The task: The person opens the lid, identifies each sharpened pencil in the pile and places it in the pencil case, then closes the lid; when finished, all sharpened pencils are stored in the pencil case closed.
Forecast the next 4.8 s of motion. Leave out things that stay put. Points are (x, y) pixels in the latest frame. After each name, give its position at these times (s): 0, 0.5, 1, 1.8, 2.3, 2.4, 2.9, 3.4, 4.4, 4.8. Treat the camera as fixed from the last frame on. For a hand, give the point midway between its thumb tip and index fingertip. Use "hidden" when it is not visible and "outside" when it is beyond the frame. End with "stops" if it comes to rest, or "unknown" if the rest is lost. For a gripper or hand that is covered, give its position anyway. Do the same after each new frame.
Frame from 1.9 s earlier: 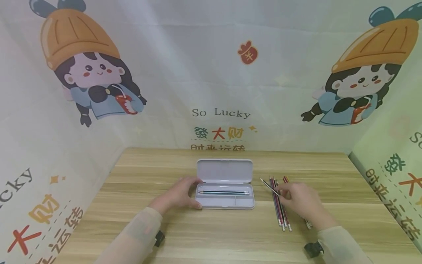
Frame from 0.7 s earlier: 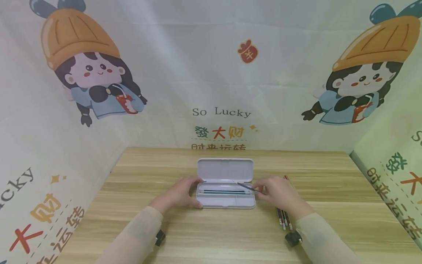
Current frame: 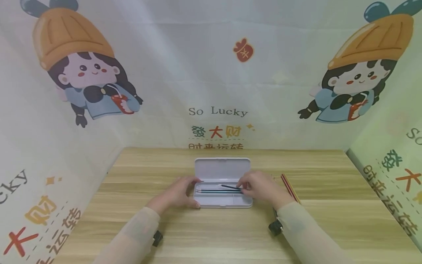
dark blue striped pencil: (243, 189) (231, 187) (224, 188) stops
right hand: (232, 185) (222, 183) (215, 183) (215, 184) (225, 184) (228, 184) (244, 184) (260, 190) (270, 191) (270, 191)

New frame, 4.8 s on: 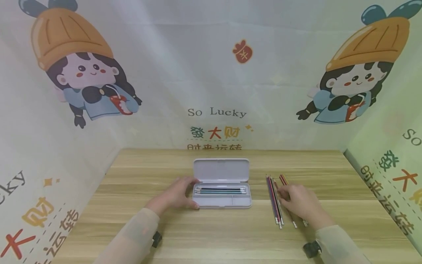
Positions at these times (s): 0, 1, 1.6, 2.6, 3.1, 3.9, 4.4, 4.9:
red striped sharpened pencil: (285, 204) (286, 204) (287, 202) (267, 198) (258, 196) (242, 193) (233, 190) (224, 187)
right hand: (269, 192) (272, 191) (272, 189) (256, 192) (244, 190) (229, 188) (222, 186) (215, 185)

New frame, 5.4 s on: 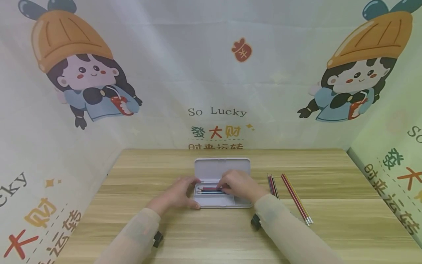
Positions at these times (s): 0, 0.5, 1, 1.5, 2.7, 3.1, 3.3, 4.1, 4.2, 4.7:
right hand: (214, 185) (220, 183) (232, 184) (243, 185) (265, 185) (266, 185) (267, 185) (268, 187) (268, 186) (265, 185)

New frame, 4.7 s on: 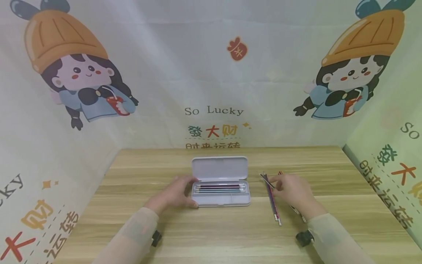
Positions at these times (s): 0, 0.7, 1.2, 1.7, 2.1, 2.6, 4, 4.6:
black striped pencil: (279, 193) (264, 190) (252, 187) (240, 186) (230, 185) (223, 186) stops
right hand: (262, 183) (250, 184) (239, 183) (230, 182) (223, 181) (213, 183) (225, 187) (241, 190)

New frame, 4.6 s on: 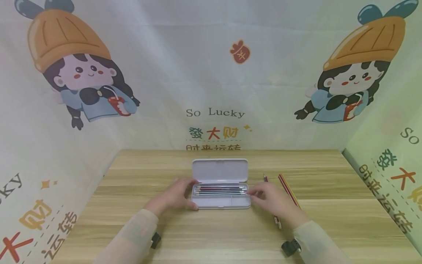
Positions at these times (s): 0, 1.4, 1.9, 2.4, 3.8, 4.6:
right hand: (241, 192) (262, 190) (265, 189) (263, 186) (259, 189) (259, 190)

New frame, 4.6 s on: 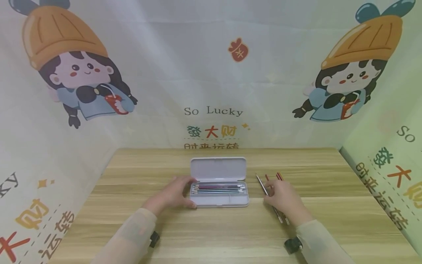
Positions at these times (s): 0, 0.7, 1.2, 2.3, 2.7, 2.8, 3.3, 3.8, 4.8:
blue and silver striped pencil: (269, 199) (263, 197) (247, 189) (221, 189) stops
right hand: (257, 188) (251, 188) (239, 185) (215, 185) (214, 185) (214, 185) (225, 172) (233, 162) (235, 167)

